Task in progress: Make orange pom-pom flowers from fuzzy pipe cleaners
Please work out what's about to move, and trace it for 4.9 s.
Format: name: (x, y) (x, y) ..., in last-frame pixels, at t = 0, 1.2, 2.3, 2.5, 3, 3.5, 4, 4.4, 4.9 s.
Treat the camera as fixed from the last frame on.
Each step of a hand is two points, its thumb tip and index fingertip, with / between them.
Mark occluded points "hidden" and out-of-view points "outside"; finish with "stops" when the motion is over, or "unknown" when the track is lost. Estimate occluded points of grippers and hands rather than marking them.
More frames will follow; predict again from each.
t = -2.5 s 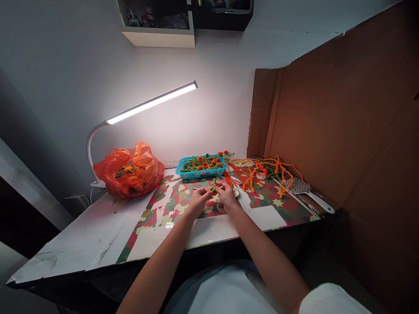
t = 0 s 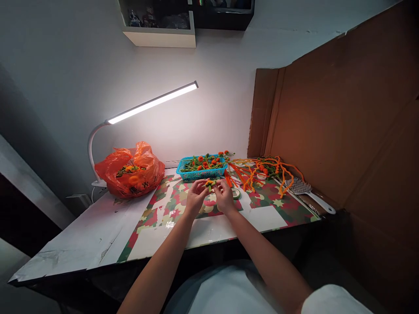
left hand: (211, 187)/(207, 184) (210, 190)/(208, 187) (211, 192)/(212, 188) (212, 192)/(212, 189) (211, 192)/(211, 189) (213, 192)/(211, 188) (211, 188)/(210, 188) (210, 186)/(209, 191) (210, 188)/(209, 192)

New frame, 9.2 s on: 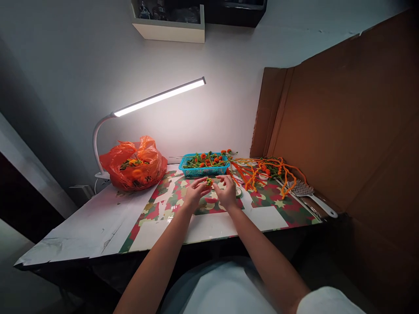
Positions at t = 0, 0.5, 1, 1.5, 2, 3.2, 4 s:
left hand: (209, 182)/(208, 179) (211, 183)/(211, 179) (209, 184)/(211, 179) (210, 188)/(214, 187) (210, 188)/(212, 189) (213, 188)/(212, 188) (208, 184)/(210, 185)
right hand: (215, 183)/(215, 180) (212, 185)/(212, 186) (212, 185)/(212, 184) (215, 187)/(212, 184) (216, 187)/(217, 182) (214, 185)/(210, 190) (210, 182)/(210, 185)

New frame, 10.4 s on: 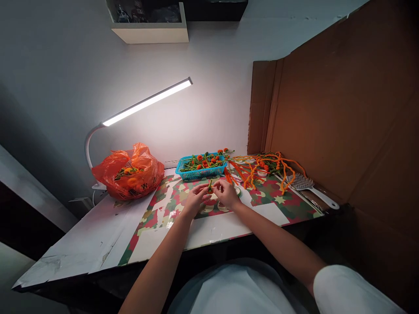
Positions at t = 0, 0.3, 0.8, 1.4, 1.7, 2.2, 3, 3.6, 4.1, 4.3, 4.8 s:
orange pom-pom flower with green stem: (210, 188) (213, 188) (212, 189) (213, 190) (214, 189) (211, 186) (209, 186) (211, 190) (209, 193) (211, 196) (212, 196)
left hand: (210, 188)/(210, 186) (213, 190)/(213, 188) (216, 195)/(215, 189) (218, 196)/(215, 193) (215, 192)/(215, 190) (212, 190)/(208, 186) (208, 186)/(205, 184) (214, 192)/(213, 189) (206, 194)/(205, 188) (209, 199)/(213, 193) (215, 193)/(213, 194)
right hand: (213, 188)/(214, 190) (213, 187)/(214, 191) (212, 188)/(215, 192) (214, 188)/(216, 192) (214, 188)/(216, 191) (213, 189)/(214, 186) (215, 185)/(215, 187) (215, 189)/(216, 193) (227, 190)/(221, 188) (225, 198)/(221, 199) (219, 193)/(219, 196)

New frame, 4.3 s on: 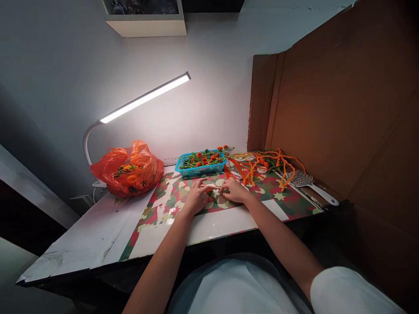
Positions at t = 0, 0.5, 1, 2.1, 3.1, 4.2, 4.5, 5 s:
left hand: (208, 196)/(213, 190) (214, 190)/(212, 190) (216, 191)/(214, 192) (217, 194)/(213, 194) (215, 192)/(212, 188) (216, 191)/(213, 193) (215, 191)/(212, 193) (213, 190)/(212, 192)
right hand: (224, 195)/(221, 196) (219, 190)/(219, 193) (216, 192)/(220, 196) stops

